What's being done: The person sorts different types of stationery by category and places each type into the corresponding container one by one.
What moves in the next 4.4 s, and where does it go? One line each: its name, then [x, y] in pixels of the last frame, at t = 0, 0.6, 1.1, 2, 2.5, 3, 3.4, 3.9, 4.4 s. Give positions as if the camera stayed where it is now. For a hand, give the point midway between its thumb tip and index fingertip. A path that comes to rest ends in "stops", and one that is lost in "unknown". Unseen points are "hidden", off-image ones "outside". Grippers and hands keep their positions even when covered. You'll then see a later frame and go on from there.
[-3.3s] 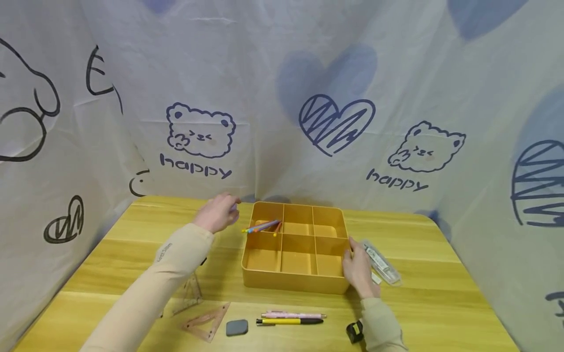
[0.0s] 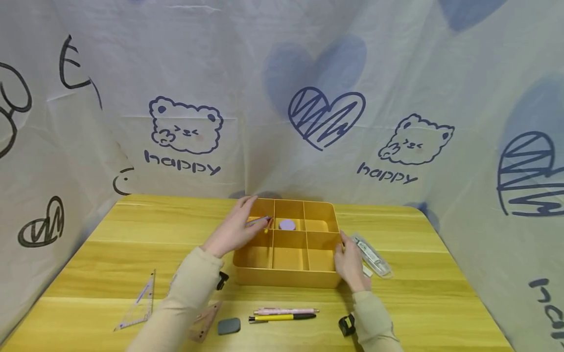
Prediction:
clear compass case: [371, 256] [371, 256] [371, 256] [371, 256] [356, 252] [358, 251] [361, 240] [354, 224] [338, 222]
left hand: [263, 206] [244, 232] [246, 234] unknown
right hand: [335, 233] [335, 233] [337, 227] [344, 237] [362, 251] [369, 255] [372, 239] [365, 225] [346, 221]

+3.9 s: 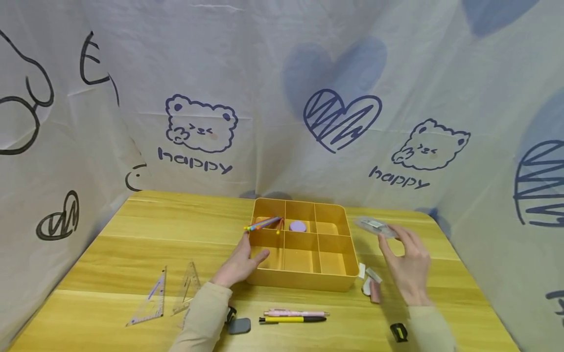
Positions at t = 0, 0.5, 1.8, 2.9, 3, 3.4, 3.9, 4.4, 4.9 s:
clear compass case: [377, 228] [358, 225] [338, 229] stops
left hand: [257, 235] [256, 235] [256, 235] [255, 234] [256, 234] [246, 234] [243, 241] [248, 261] [254, 311]
right hand: [378, 229] [359, 225] [336, 227] [345, 236] stops

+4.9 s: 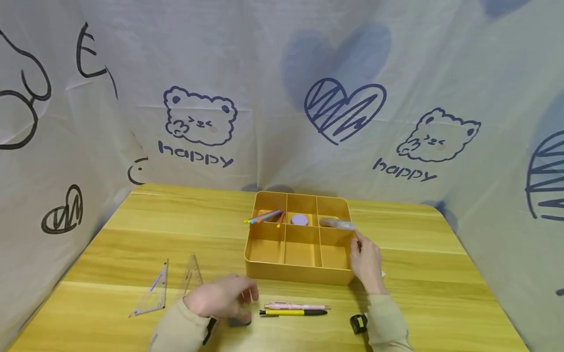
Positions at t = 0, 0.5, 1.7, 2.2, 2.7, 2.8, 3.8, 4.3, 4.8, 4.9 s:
dark gray eraser: [240, 321] [243, 317] [260, 261] [273, 248] [272, 256] stops
left hand: [254, 305] [240, 313] [262, 260] [275, 245] [270, 246] [270, 247] [268, 241] [268, 242] [261, 238] [257, 237]

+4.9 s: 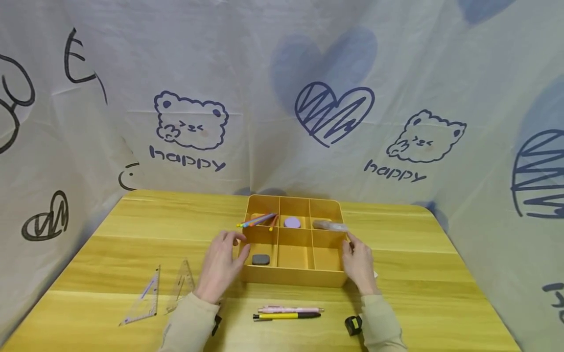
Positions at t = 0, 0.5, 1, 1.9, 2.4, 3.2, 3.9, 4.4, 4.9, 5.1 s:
white rectangular eraser: [375, 275] [375, 275] [366, 268] [367, 268] [371, 270] [355, 246] [285, 244] [270, 238] [265, 246] [265, 246]
right hand: [341, 232] [352, 237] [360, 264] [361, 263] [364, 258] [349, 239] [283, 242] [267, 237] [318, 240] [347, 246]

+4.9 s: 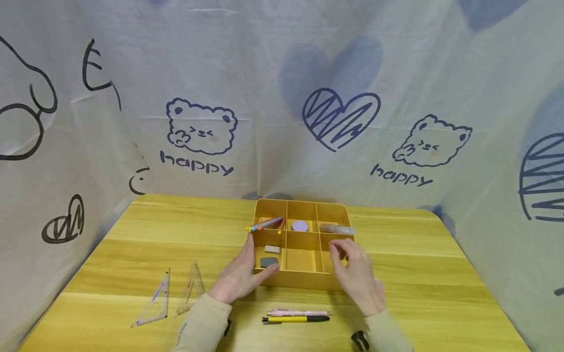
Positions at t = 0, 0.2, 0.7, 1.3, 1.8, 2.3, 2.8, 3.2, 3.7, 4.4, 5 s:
pink eraser: [381, 289] [381, 289] [381, 289] [381, 289] [381, 289] [378, 290] [382, 283] [385, 281] [383, 280] [365, 255] [310, 249]
right hand: [326, 243] [355, 249] [370, 276] [368, 286] [366, 285] [366, 281] [373, 274] [376, 270] [374, 267] [358, 247] [306, 246]

